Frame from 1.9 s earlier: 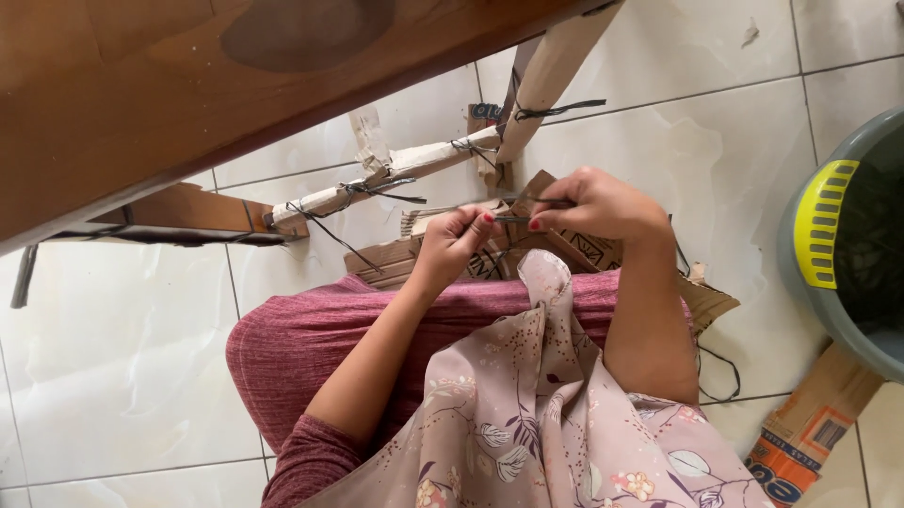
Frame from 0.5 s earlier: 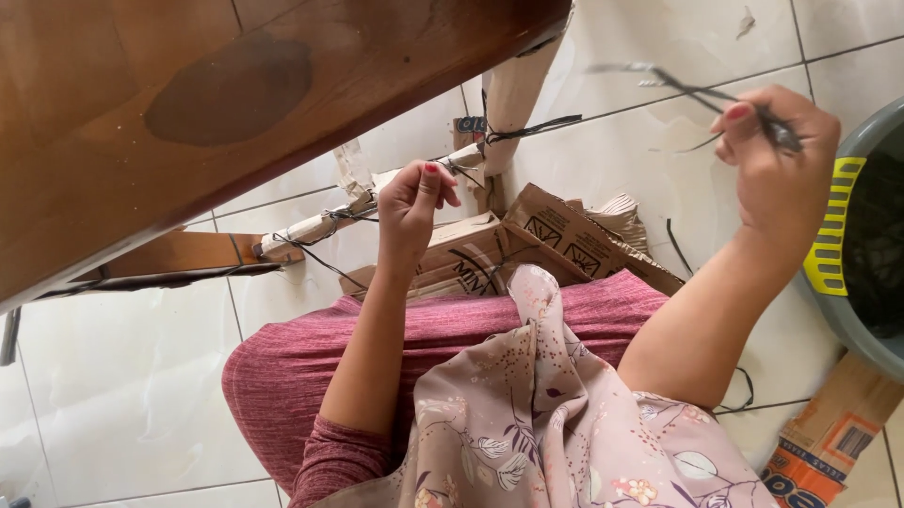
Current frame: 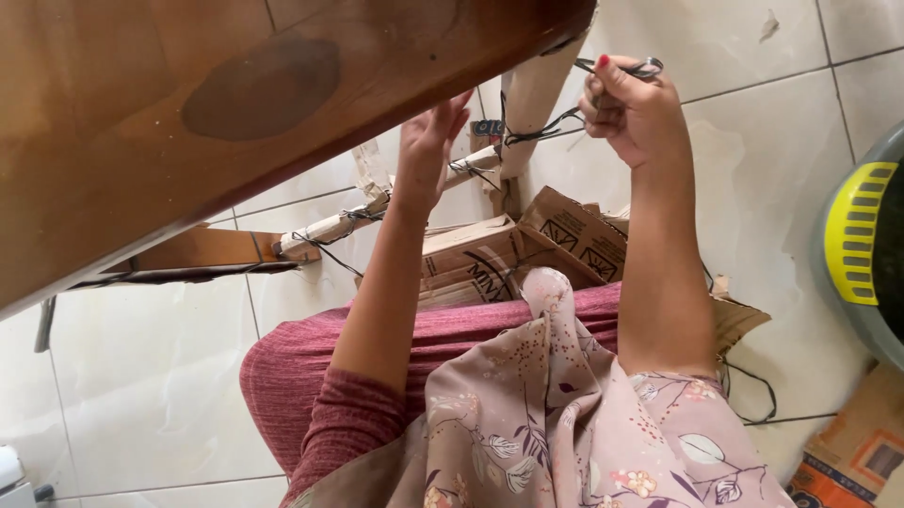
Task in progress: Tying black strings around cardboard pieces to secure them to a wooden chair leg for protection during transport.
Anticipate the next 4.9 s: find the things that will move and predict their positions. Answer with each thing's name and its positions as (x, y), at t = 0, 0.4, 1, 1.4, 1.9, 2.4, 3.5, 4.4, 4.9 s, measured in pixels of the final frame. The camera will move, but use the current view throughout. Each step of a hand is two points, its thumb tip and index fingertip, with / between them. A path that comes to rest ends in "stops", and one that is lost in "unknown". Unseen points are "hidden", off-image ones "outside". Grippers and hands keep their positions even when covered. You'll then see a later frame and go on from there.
long black string: (610, 71) (606, 66) (573, 81) (592, 35) (578, 110) (563, 120) (537, 122) (521, 116) (532, 89)
left hand: (448, 101)/(466, 81) (474, 115)/(488, 60) (473, 83)/(460, 69) (440, 147)/(444, 109) (519, 151)/(552, 174) (525, 126)/(547, 130) (516, 148)/(526, 130) (476, 105)/(487, 114) (437, 120)/(427, 127)
right hand: (599, 59)/(603, 94) (606, 53)/(616, 82) (581, 70)/(590, 88) (671, 36)/(625, 38) (601, 169)/(571, 161) (528, 180)/(568, 117) (555, 122)/(549, 139) (565, 130)/(557, 153) (641, 27)/(624, 46)

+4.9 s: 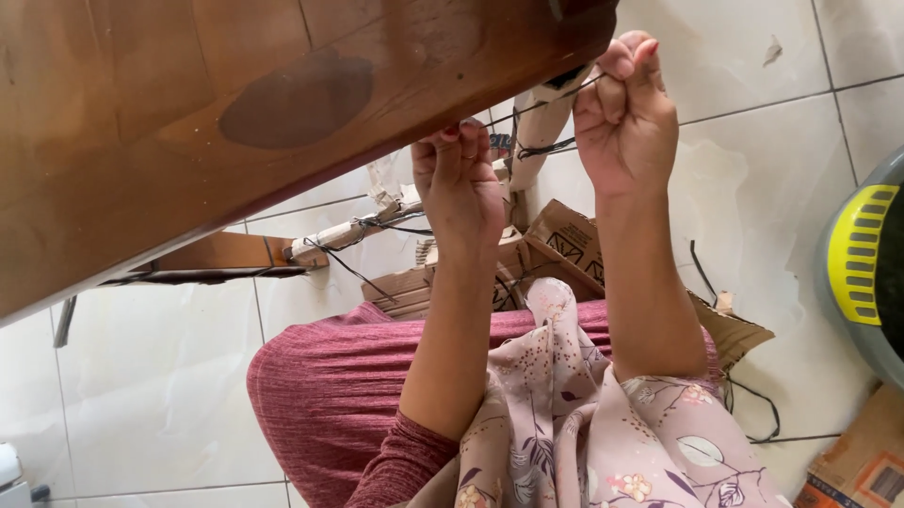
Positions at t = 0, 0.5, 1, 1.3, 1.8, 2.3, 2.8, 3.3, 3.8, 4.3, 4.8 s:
long black string: (544, 103) (546, 102) (577, 111) (587, 110) (570, 112) (566, 106) (570, 104) (563, 108) (564, 97) (545, 114) (545, 114)
left hand: (451, 130)/(442, 136) (542, 132)/(530, 118) (555, 112)/(555, 105) (550, 115)/(565, 103) (550, 120)/(565, 102) (541, 123)/(543, 137) (548, 166)/(561, 103) (544, 126)/(515, 122) (507, 117)/(484, 165) (512, 310)/(520, 285) (524, 346)/(530, 339)
right hand: (649, 48)/(633, 65) (653, 59)/(636, 81) (647, 112)/(644, 121) (587, 152)/(597, 165) (583, 105)/(586, 110) (571, 115)/(573, 112) (573, 116)/(565, 113) (568, 115)/(566, 116) (624, 77)/(617, 89) (577, 207)/(577, 202) (544, 271)/(543, 262)

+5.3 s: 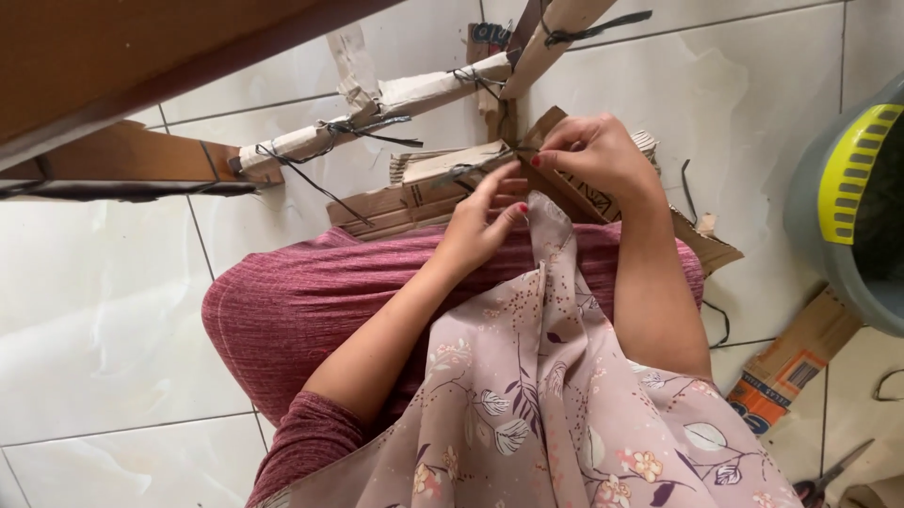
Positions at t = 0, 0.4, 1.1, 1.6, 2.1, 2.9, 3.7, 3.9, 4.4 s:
short black string: (501, 157) (501, 182) (538, 173) (533, 152) (609, 112) (627, 42) (579, 77) (583, 76) (571, 87)
left hand: (524, 203)/(517, 160) (472, 158)/(495, 172) (543, 200)/(542, 183) (520, 153)/(525, 134) (511, 157)/(517, 149) (495, 161)/(486, 189) (472, 143)/(456, 126) (469, 150)/(460, 132) (470, 154)/(456, 136)
right hand: (540, 162)/(538, 158) (545, 184)/(543, 192) (534, 159)/(522, 167) (580, 164)/(566, 173) (625, 112)/(621, 109) (635, 42)/(634, 44) (551, 49)/(579, 48) (567, 27)/(578, 32) (558, 39)/(570, 39)

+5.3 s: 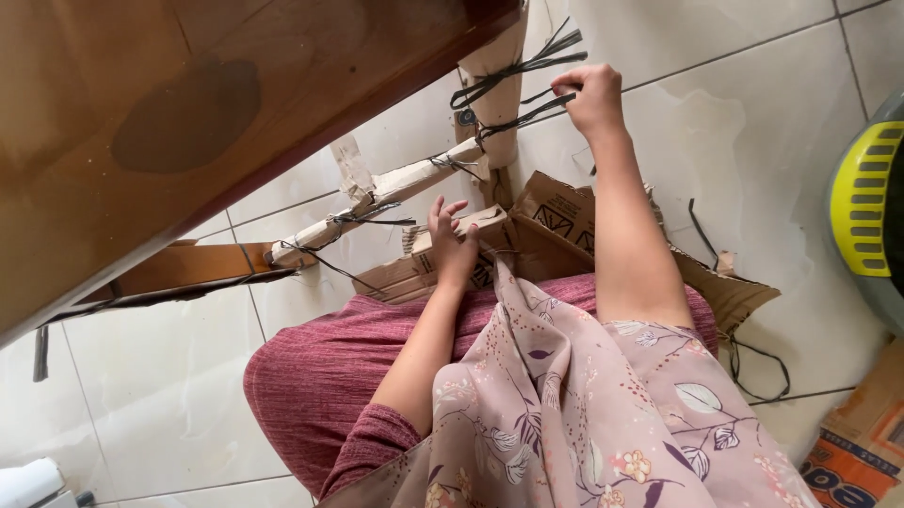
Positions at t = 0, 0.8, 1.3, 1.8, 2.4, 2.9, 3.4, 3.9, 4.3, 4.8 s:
short black string: (554, 92) (575, 119) (530, 99) (518, 105) (510, 162) (522, 174) (511, 171) (504, 169) (505, 175) (502, 159)
left hand: (474, 226)/(465, 207) (473, 226)/(474, 210) (472, 226)/(471, 209) (454, 178)/(452, 206) (502, 226)/(501, 215) (514, 180)/(524, 173) (511, 172)/(509, 172) (496, 155)/(485, 183) (507, 186)/(495, 169) (479, 177)/(490, 172)
right hand: (555, 87)/(549, 83) (535, 108)/(533, 108) (523, 96)/(511, 97) (518, 106)/(512, 115) (527, 154)/(518, 152) (543, 191)/(534, 195) (521, 179)/(519, 170) (511, 170)/(513, 180) (514, 177)/(512, 180) (529, 141)/(531, 145)

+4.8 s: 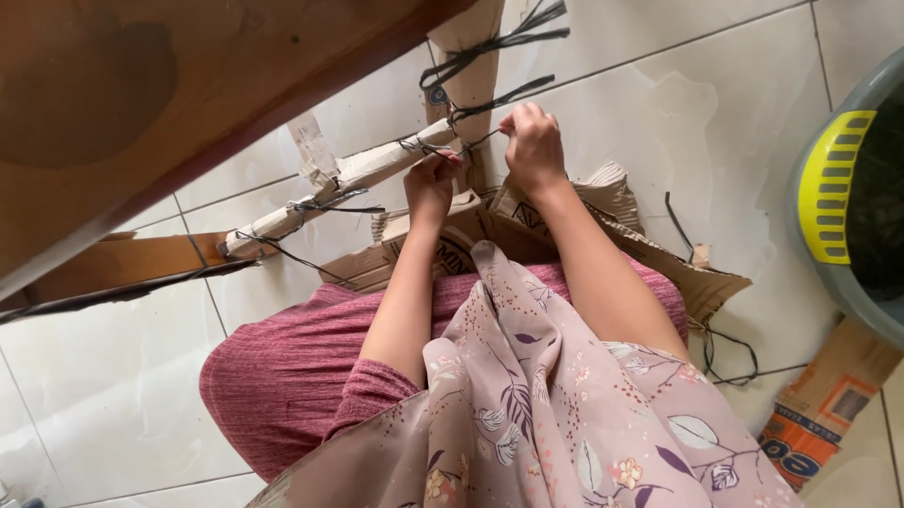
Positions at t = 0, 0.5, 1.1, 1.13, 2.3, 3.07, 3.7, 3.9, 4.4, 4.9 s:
left hand: (451, 162)/(462, 156) (474, 152)/(465, 146) (478, 151)/(481, 151) (481, 153)/(486, 154) (494, 144)/(492, 145) (494, 144)/(494, 147) (493, 148)/(495, 149) (492, 152)/(496, 155) (492, 152)/(494, 149) (490, 145)/(488, 148)
right hand: (502, 124)/(504, 128) (509, 125)/(501, 130) (497, 124)/(491, 134) (498, 124)/(492, 133) (493, 166)/(498, 156) (506, 143)/(495, 137) (498, 139)/(493, 140) stops

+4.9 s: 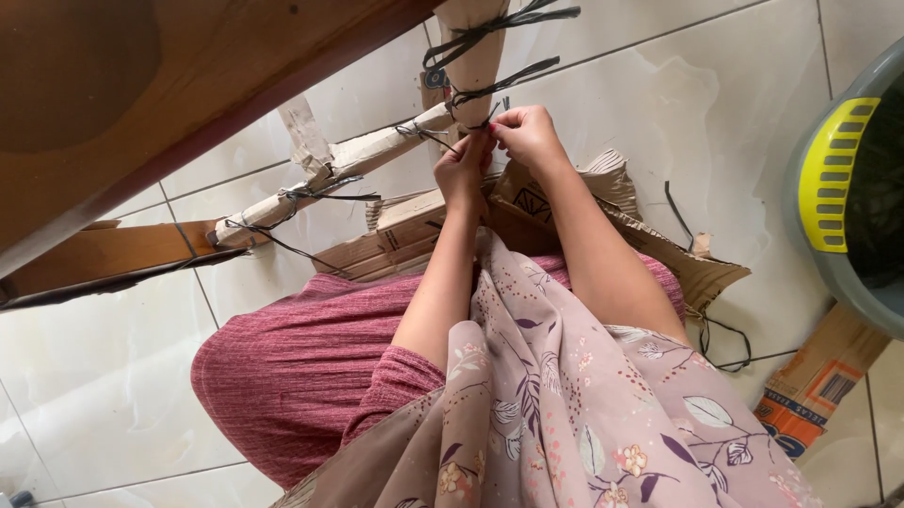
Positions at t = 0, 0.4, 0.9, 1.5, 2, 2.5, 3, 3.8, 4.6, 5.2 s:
wooden chair with cardboard-wrapped legs: (162, 85) (162, 85) (162, 85) (162, 85) (162, 85) (162, 85) (162, 85) (241, 34) outside outside
left hand: (486, 128)/(484, 131) (470, 133)/(473, 130) (463, 160)/(450, 150) (482, 297)/(488, 286) (484, 326)/(487, 304) (504, 394)/(510, 363) (370, 230)/(349, 218) (298, 172)/(309, 170) (251, 151)/(209, 154) (305, 279)/(187, 252)
right hand: (494, 127)/(488, 129) (503, 109)/(493, 103) (509, 107)/(533, 65) (582, 173)/(585, 147) (548, 336)/(547, 316) (517, 395)/(520, 368) (497, 160)/(508, 140) (437, 84)/(435, 45) (306, 205)/(312, 133) (230, 260)/(239, 215)

